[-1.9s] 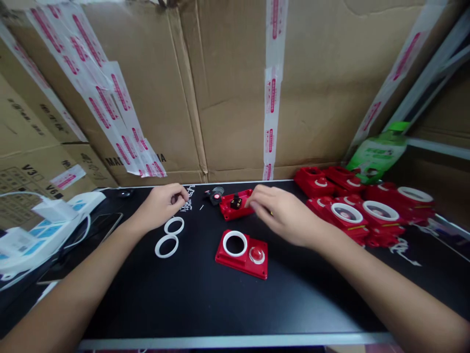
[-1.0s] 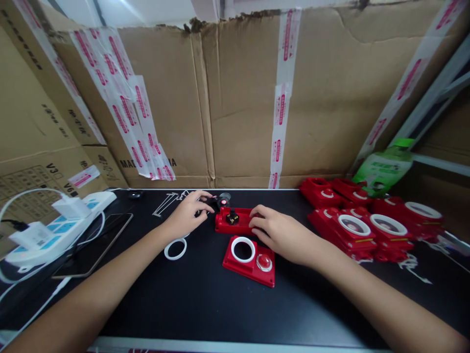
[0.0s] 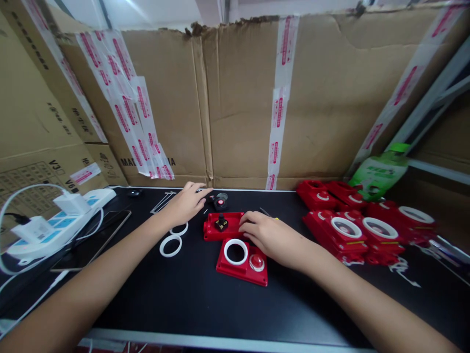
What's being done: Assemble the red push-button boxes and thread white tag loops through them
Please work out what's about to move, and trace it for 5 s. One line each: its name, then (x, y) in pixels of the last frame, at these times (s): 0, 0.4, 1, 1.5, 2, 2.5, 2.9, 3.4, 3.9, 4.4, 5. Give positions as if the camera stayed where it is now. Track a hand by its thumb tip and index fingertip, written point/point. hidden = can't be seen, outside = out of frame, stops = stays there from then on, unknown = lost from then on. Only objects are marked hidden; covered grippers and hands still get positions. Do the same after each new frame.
black round speaker part: (211, 197) (210, 196) (205, 194) (218, 216) (219, 219) (219, 219) (219, 220) (219, 220) (219, 220) hidden hidden
black round disc with pink center: hidden hidden hidden hidden hidden hidden hidden hidden (216, 195) (221, 216) (220, 215)
left hand: (205, 198)/(214, 188) (210, 199)/(216, 198) (206, 196)/(207, 194) (221, 217)/(222, 215) (218, 214)/(228, 210) (219, 214)/(224, 206) (223, 192)/(222, 188) (226, 187)/(223, 182) (224, 207)/(226, 194) (224, 221)/(226, 212) (223, 218)/(223, 212)

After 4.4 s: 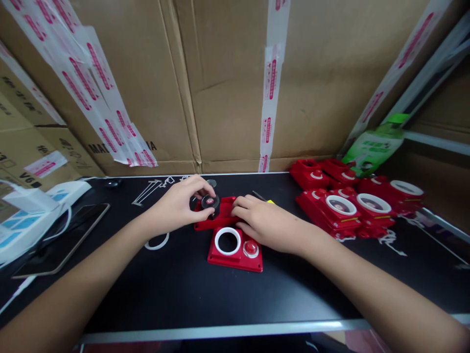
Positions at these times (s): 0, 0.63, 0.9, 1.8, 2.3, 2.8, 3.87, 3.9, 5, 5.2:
red box base: (217, 214) (217, 214) (217, 214) (217, 214) (217, 214) (217, 214) (217, 214) (217, 214) (221, 221) (225, 227)
red box cover with white ring and button: (236, 248) (236, 248) (236, 248) (236, 248) (236, 248) (237, 248) (231, 240) (230, 236) (249, 153) (245, 155)
black round disc with pink center: (209, 203) (208, 202) (209, 202) (210, 202) (209, 203) (215, 203) hidden hidden (215, 208) (221, 214)
left hand: (213, 209)/(214, 199) (212, 206)/(211, 199) (212, 207)/(214, 199) (213, 208)/(217, 193) (209, 219)/(218, 193) (222, 253)/(230, 232) (213, 245)/(230, 222) (210, 240)/(226, 215) (207, 237)/(218, 193) (210, 243)/(223, 200)
right hand: (238, 224)/(235, 223) (237, 224)/(233, 223) (236, 224)/(234, 223) (236, 223)/(234, 223) (241, 221)/(234, 221) (243, 216)/(248, 223) (246, 204)/(248, 210) (246, 203)/(249, 209) (268, 158)/(262, 166) (262, 164)/(261, 169)

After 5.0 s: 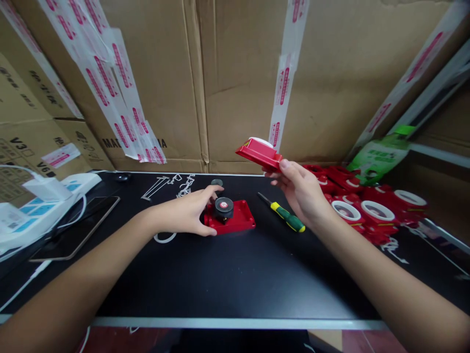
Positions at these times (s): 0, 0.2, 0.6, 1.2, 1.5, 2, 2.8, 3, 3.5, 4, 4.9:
red box base: (231, 218) (234, 224) (236, 225) (238, 227) (238, 227) (238, 227) (240, 231) (240, 231) (240, 231) (239, 231) (233, 231)
red box cover with white ring and button: (260, 155) (256, 156) (248, 170) (245, 181) (242, 190) (239, 205) (239, 214) (238, 217) (237, 216) (237, 216) (232, 215)
black round disc with pink center: (224, 206) (229, 211) (231, 213) (231, 212) (231, 212) (232, 211) (233, 208) (233, 211) (233, 210) (232, 210) (225, 210)
left hand: (215, 234)/(227, 191) (218, 239)/(231, 198) (225, 224)/(230, 199) (224, 222)/(230, 201) (222, 224)/(229, 182) (225, 222)/(231, 191) (223, 235)/(230, 200) (222, 237)/(228, 202) (225, 225)/(231, 213) (227, 227)/(226, 216) (221, 226)/(232, 211)
right hand: (279, 160)/(272, 167) (274, 166)/(271, 170) (265, 178)/(268, 175) (256, 190)/(261, 178) (256, 198)/(258, 184) (255, 227)/(246, 194) (254, 235)/(246, 202) (256, 238)/(243, 206) (255, 237)/(243, 208) (255, 236)/(242, 211) (249, 235)/(237, 208)

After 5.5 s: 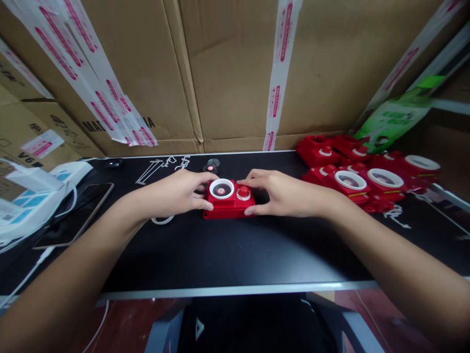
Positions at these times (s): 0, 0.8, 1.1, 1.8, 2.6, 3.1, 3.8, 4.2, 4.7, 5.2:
red box base: (229, 210) (231, 212) (231, 211) (236, 208) (206, 238) (206, 241) (206, 241) (206, 241) (206, 241) (205, 237)
red box cover with white ring and button: (229, 195) (230, 197) (229, 197) (234, 196) (207, 221) stops
black round disc with pink center: (221, 190) (221, 193) (221, 193) (223, 192) (197, 216) (193, 220) stops
small silver screw: hidden hidden hidden hidden hidden hidden (207, 163) (231, 187) (229, 190) (222, 203)
left hand: (215, 207)/(224, 188) (219, 211)/(216, 188) (218, 213)/(219, 191) (241, 213)/(235, 188) (185, 163)/(185, 164) (189, 171)/(189, 172) (207, 167)/(202, 156) (224, 192)/(229, 182) (211, 203)/(222, 168) (191, 258)/(214, 187)
right hand: (244, 214)/(235, 190) (246, 214)/(236, 194) (247, 214)/(238, 196) (248, 216)/(235, 191) (228, 247)/(214, 206) (240, 185)/(233, 179) (239, 179)/(236, 173) (231, 197)/(229, 184) (229, 195)/(228, 187) (228, 203)/(223, 204)

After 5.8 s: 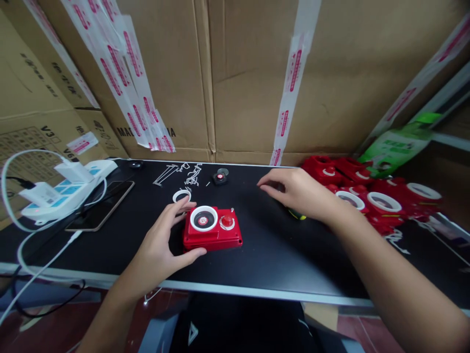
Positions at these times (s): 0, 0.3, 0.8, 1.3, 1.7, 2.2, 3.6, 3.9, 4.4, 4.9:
red box base: (213, 239) (212, 239) (212, 239) (225, 229) (228, 221) stops
red box cover with white ring and button: (212, 225) (212, 224) (212, 224) (226, 214) (231, 208) stops
black round disc with pink center: (203, 220) (203, 220) (204, 220) (219, 207) (224, 201) stops
small silver screw: (233, 210) (232, 210) (232, 209) (246, 203) hidden hidden (249, 198) (249, 198) (250, 197) (253, 199)
green and yellow screwdriver: (293, 210) (293, 210) (293, 210) (293, 210) (293, 210) (293, 210) (285, 199) (281, 195) (298, 155) (290, 160)
left hand: (202, 244)/(190, 198) (196, 241)/(189, 203) (199, 247)/(191, 206) (212, 233)/(210, 193) (220, 229)/(237, 177) (225, 231)/(234, 185) (228, 226)/(231, 186) (219, 236)/(229, 181) (218, 229)/(229, 183) (218, 225)/(230, 187)
right hand: (263, 189)/(258, 190) (274, 196)/(282, 191) (238, 241)/(228, 201) (248, 238)/(237, 202) (251, 231)/(242, 199) (251, 226)/(243, 202) (281, 201)/(292, 199) (287, 203)/(294, 204) (300, 141)/(300, 153) (295, 145)/(294, 156)

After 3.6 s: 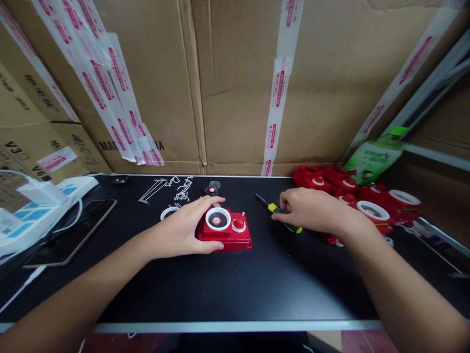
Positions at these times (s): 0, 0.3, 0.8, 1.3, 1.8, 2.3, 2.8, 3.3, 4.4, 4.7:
green and yellow screwdriver: (281, 215) (276, 210) (292, 172) (284, 177) (275, 183) (275, 183) (273, 187) (275, 184) (271, 184) (263, 180)
left hand: (222, 248)/(224, 201) (213, 259)/(221, 196) (211, 251)/(221, 198) (211, 247)/(223, 202) (218, 246)/(222, 202) (219, 239)/(222, 213) stops
right hand: (275, 214)/(287, 211) (282, 217)/(289, 217) (292, 156)/(292, 167) (287, 160)/(287, 170) (277, 170)/(279, 176) (276, 171)/(277, 177) (273, 175)/(275, 179) (276, 172)/(277, 177) (273, 175)/(267, 166) (268, 177)/(264, 156)

